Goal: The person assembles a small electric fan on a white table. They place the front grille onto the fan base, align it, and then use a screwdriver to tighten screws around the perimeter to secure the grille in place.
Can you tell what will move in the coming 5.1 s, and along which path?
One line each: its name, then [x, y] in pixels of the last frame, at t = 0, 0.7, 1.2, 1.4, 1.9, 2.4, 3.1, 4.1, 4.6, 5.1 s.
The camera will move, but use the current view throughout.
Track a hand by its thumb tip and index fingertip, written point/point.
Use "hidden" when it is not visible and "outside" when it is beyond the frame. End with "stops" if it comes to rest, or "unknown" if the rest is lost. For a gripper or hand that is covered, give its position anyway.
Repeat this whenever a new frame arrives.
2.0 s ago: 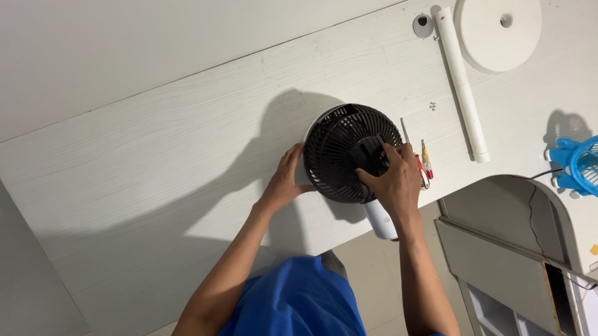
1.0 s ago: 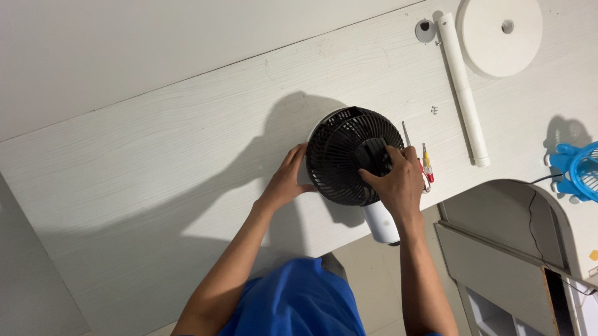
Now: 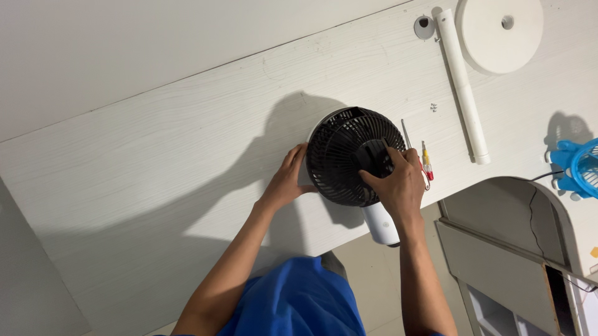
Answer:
left hand: [320, 194]/[307, 144] [318, 192]/[306, 142] [309, 143]/[313, 127] [308, 145]/[312, 130] [306, 152]/[312, 134] [304, 148]/[316, 127] stops

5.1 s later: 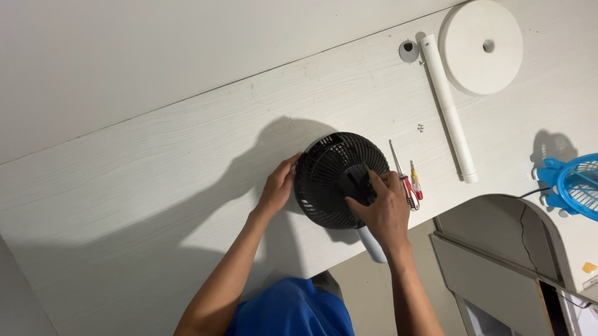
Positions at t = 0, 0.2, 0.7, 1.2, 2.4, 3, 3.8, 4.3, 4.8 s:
left hand: [295, 170]/[302, 154] [294, 172]/[300, 155] [306, 203]/[294, 177] [326, 217]/[294, 178] [325, 206]/[294, 167] [325, 203]/[287, 167] [324, 197]/[288, 163] stops
right hand: [350, 201]/[372, 172] [350, 200]/[373, 171] [351, 199]/[376, 175] [353, 193]/[374, 169] [367, 198]/[387, 172] [384, 180]/[378, 172] [380, 178]/[376, 182] [376, 197]/[371, 193] [380, 193]/[376, 188]

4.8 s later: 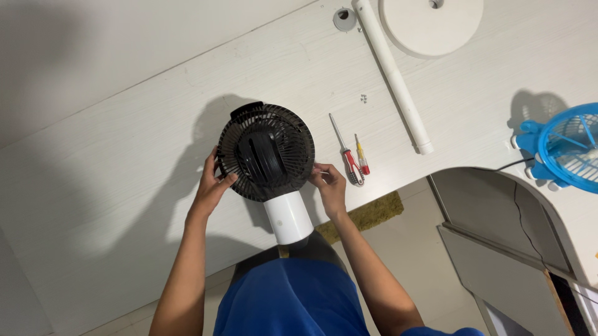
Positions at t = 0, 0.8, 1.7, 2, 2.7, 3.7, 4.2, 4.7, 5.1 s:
left hand: [234, 174]/[217, 146] [240, 176]/[220, 147] [240, 169]/[226, 139] [246, 160]/[245, 143] [291, 170]/[246, 135] [293, 171]/[274, 133] [294, 172]/[280, 135] [302, 173]/[289, 136] [344, 176]/[344, 141]
right hand: [314, 170]/[312, 166] [318, 141]/[313, 134] [320, 143]/[317, 137] [322, 148]/[319, 142] [322, 142]/[317, 133] [321, 140]/[314, 135] [324, 149]/[320, 145] [329, 151]/[326, 146] [349, 156]/[347, 149]

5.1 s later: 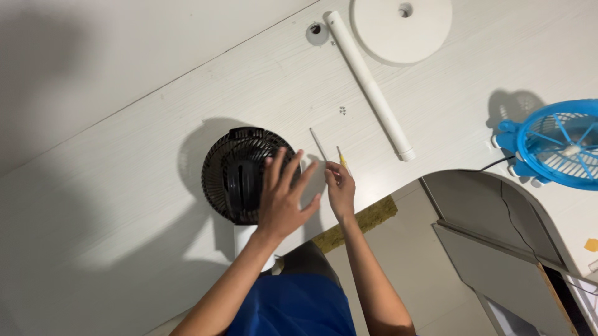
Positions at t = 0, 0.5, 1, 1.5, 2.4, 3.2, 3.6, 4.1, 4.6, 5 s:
small metal screw: hidden hidden hidden [341, 131] [332, 200] hidden hidden hidden hidden hidden
left hand: [319, 195]/[315, 161] [341, 143]/[343, 129] [334, 139]/[333, 123] [336, 136]/[339, 124] [330, 201]/[326, 201] [319, 242]/[314, 243] [275, 244]/[279, 243] [216, 207]/[215, 203] [263, 238]/[274, 228] [303, 229]/[303, 215]
right hand: [328, 170]/[326, 163] [352, 137]/[355, 130] [342, 120]/[347, 117] [345, 123]/[344, 123] [336, 198]/[331, 199] [322, 184]/[326, 168] [304, 190]/[300, 186] [304, 186]/[298, 180] [315, 186]/[307, 180] [341, 213]/[331, 210]

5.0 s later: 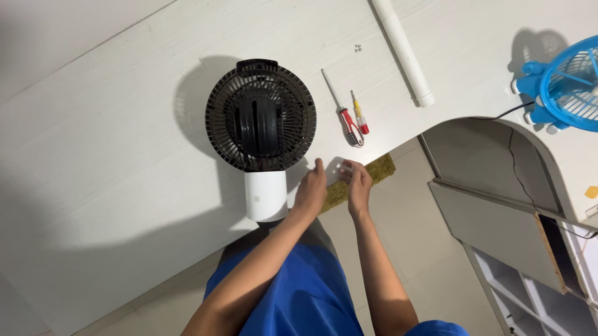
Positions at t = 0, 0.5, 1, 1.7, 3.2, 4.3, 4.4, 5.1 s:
small metal screw: hidden [339, 168] [339, 168] [339, 168] [339, 168] [339, 168] [337, 167] [329, 162]
left hand: [316, 179]/[316, 166] [318, 161]/[319, 154] [339, 181]/[337, 173] [299, 159]/[279, 107] [302, 144]/[277, 103] [319, 163]/[308, 132] [328, 174]/[326, 153] [324, 166]/[323, 161]
right hand: [356, 164]/[344, 161] [358, 164]/[347, 162] [346, 157]/[337, 156] [322, 96]/[307, 89] [323, 100]/[304, 99] [331, 147]/[328, 130] [333, 159]/[333, 142] [338, 169]/[338, 157]

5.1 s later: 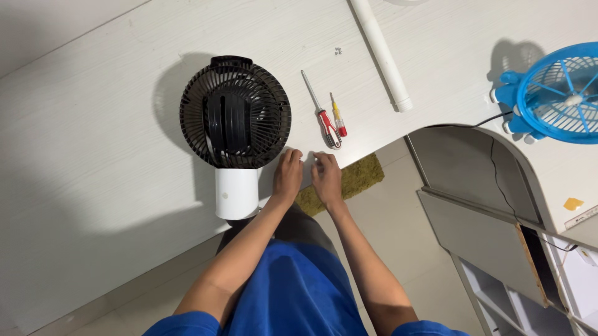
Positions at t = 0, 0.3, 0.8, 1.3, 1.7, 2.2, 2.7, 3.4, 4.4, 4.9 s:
red-handled screwdriver: [320, 111] [320, 111] [318, 117] [326, 185] [309, 229] [299, 240] [297, 238] [292, 202] [279, 187] [266, 178]
small metal screw: [302, 158] [299, 157] [311, 163] [300, 168] [290, 175] [282, 183] [287, 182] [275, 164] [270, 163] hidden
left hand: [300, 163]/[299, 158] [300, 161]/[298, 160] [307, 167]/[309, 163] [298, 168]/[301, 170] [285, 171]/[291, 170] [279, 179]/[286, 181] [282, 180]/[288, 180] [276, 168]/[282, 165] [274, 169]/[279, 165] [248, 188]/[249, 174]
right hand: [313, 166]/[314, 154] [322, 157]/[323, 146] [324, 133]/[328, 121] [332, 204]/[329, 193] [313, 244]/[316, 232] [303, 253]/[308, 240] [302, 253]/[308, 239] [303, 222]/[306, 205] [293, 206]/[297, 192] [284, 200]/[280, 182]

